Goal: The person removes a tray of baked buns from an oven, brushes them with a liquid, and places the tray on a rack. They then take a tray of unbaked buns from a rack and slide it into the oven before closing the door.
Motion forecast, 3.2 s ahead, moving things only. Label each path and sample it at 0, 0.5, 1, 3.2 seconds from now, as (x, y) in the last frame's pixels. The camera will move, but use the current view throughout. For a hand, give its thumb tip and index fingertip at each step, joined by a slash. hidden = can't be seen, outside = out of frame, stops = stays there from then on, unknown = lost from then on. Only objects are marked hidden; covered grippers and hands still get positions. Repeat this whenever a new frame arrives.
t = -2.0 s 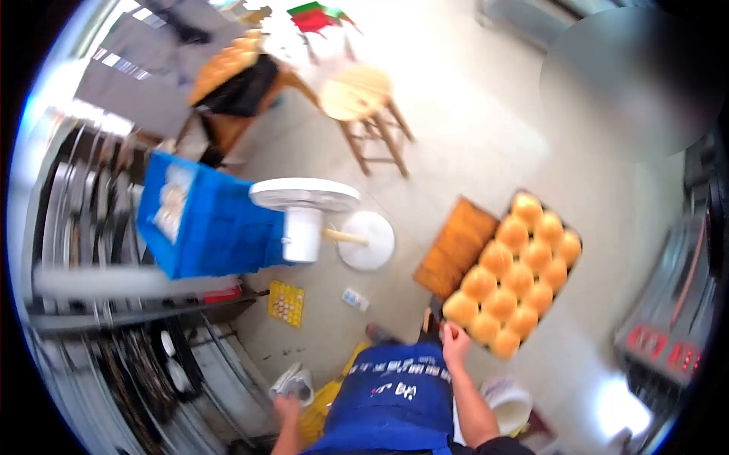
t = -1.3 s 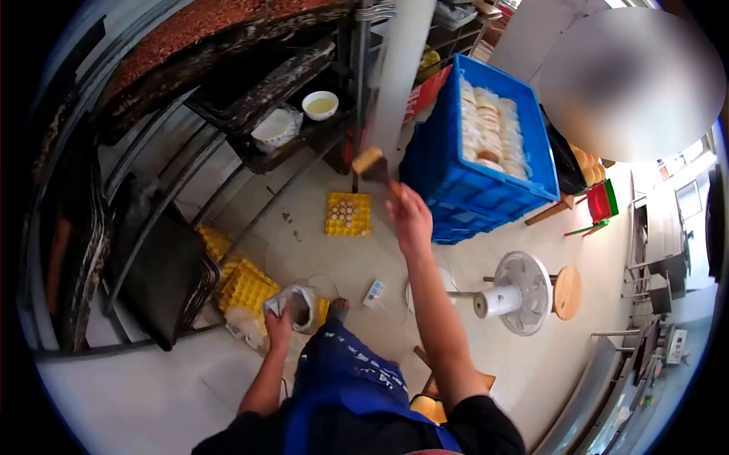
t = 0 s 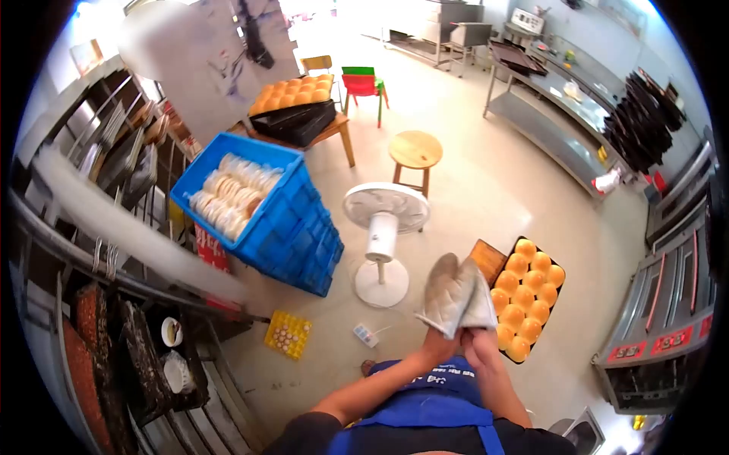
black tray of baked buns: (525, 298) (525, 298) (525, 298) (527, 351)
left hand: (460, 323)/(460, 303) (475, 333)/(465, 316) (497, 285)/(493, 282) outside
right hand: (472, 315)/(466, 301) (506, 300)/(501, 286) (535, 308)/(521, 314) (603, 413)/(585, 401)

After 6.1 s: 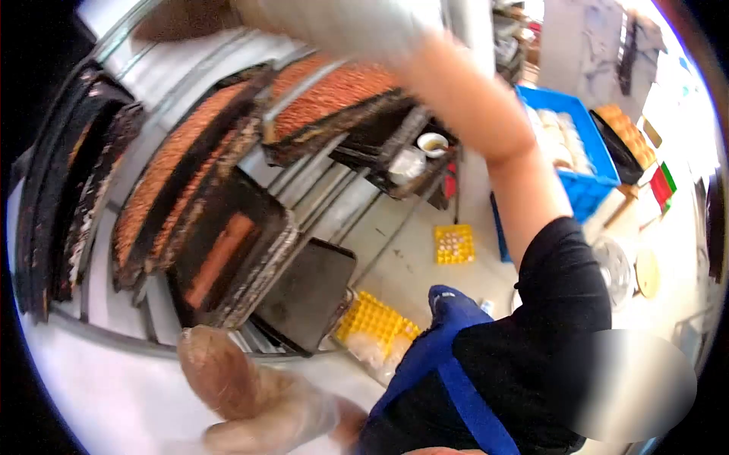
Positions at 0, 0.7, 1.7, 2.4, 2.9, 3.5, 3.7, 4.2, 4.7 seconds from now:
pastry brush: (440, 147) (440, 147) (440, 138) (446, 137) (442, 128) (449, 127) (462, 141) (541, 282) (614, 406)

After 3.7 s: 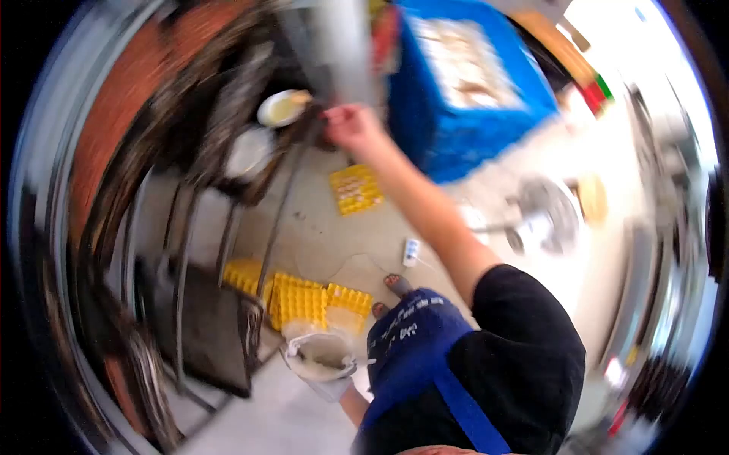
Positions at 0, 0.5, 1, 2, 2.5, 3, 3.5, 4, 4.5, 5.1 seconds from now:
pastry brush: (314, 106) (464, 310) (573, 376) (672, 239) (674, 196) (651, 130) (614, 72) (557, 32) (551, 8) (555, 12)
left hand: (320, 350)/(295, 344) (340, 323)/(321, 300) (473, 308)/(464, 288) (645, 190)/(641, 191) (649, 163)/(650, 169) (653, 166)/(652, 161) (628, 141)/(623, 133) (637, 131)/(634, 122) (615, 93)/(618, 96) (603, 102)/(603, 104)
right hand: (343, 107)/(335, 108) (475, 295)/(469, 298) (571, 378)/(571, 376) (672, 246)/(673, 245) (674, 202)/(674, 199) (651, 129)/(649, 128) (607, 65)/(604, 66) (544, 23)/(543, 23) (544, 0)/(544, 2) (551, 9)/(548, 11)

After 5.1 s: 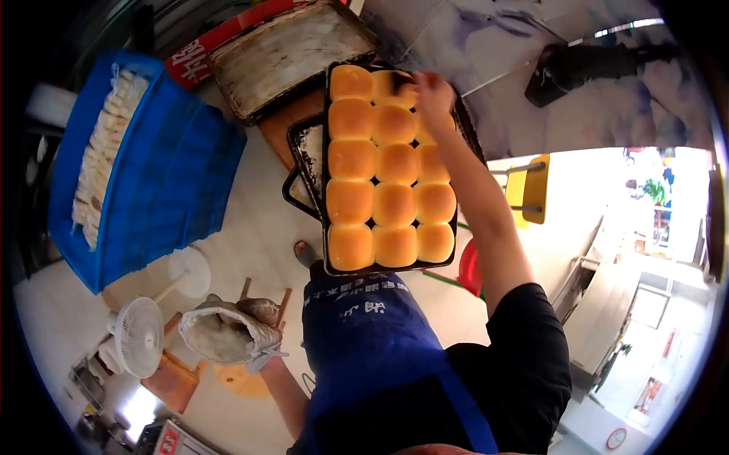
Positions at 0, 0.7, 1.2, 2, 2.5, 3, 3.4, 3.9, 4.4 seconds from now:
pastry brush: (401, 83) (413, 109) (341, 120) (450, 170) (434, 201) (420, 238) (361, 277) (480, 250) (455, 271)
left hand: (232, 313)/(244, 313) (232, 308)/(235, 299) (224, 318)/(225, 297) (221, 312)/(226, 290) (220, 302)/(215, 280) (210, 292)/(211, 269) (211, 281)/(214, 258) (226, 290)/(224, 266) (328, 373)/(299, 369)
right hand: (418, 76)/(418, 78) (431, 104)/(431, 103) (376, 111)/(376, 111) (455, 167)/(456, 163) (447, 196)/(448, 197) (437, 231)/(437, 232) (384, 267)/(384, 261) (490, 267)/(491, 260) (485, 273)/(476, 269)

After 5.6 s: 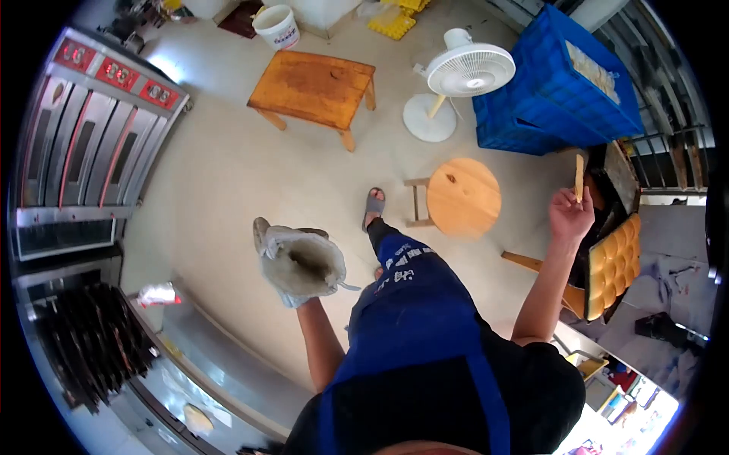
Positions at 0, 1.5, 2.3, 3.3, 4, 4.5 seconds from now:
pastry brush: (580, 180) outside outside hidden hidden hidden
left hand: (264, 233)/(282, 230) outside outside (538, 5)/(534, 41) (478, 370)/(468, 342) (566, 350)/(562, 343)
right hand: (585, 188)/(582, 188) outside outside (499, 110)/(499, 101) (441, 338)/(456, 326) (511, 400)/(520, 385)

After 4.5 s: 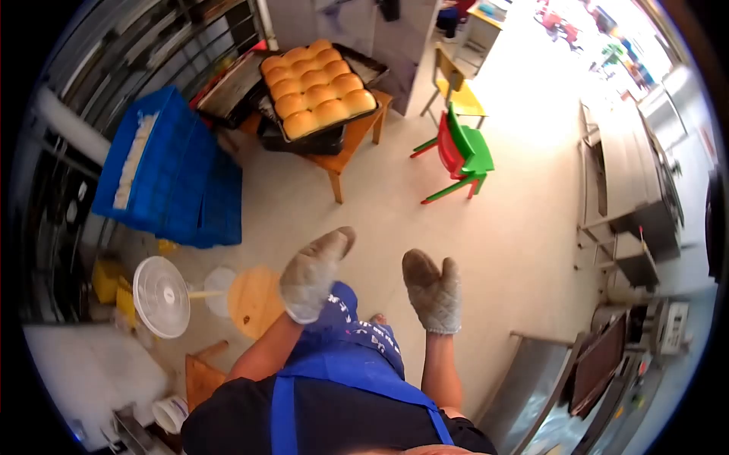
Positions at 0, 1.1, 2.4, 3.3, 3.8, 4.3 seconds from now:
black tray of baked buns: (317, 89) (307, 79) (304, 75) (301, 69) (302, 80) (390, 87)
left hand: (341, 241)/(343, 234) (257, 109)/(270, 119) (292, 133)/(276, 131) (293, 120)/(297, 109) (301, 137)/(295, 130) (411, 153)/(396, 143)
right hand: (447, 261)/(423, 256) (361, 63)/(361, 77) (354, 71)/(349, 72) (373, 73)/(361, 71) (366, 79)/(353, 77) (425, 65)/(416, 57)

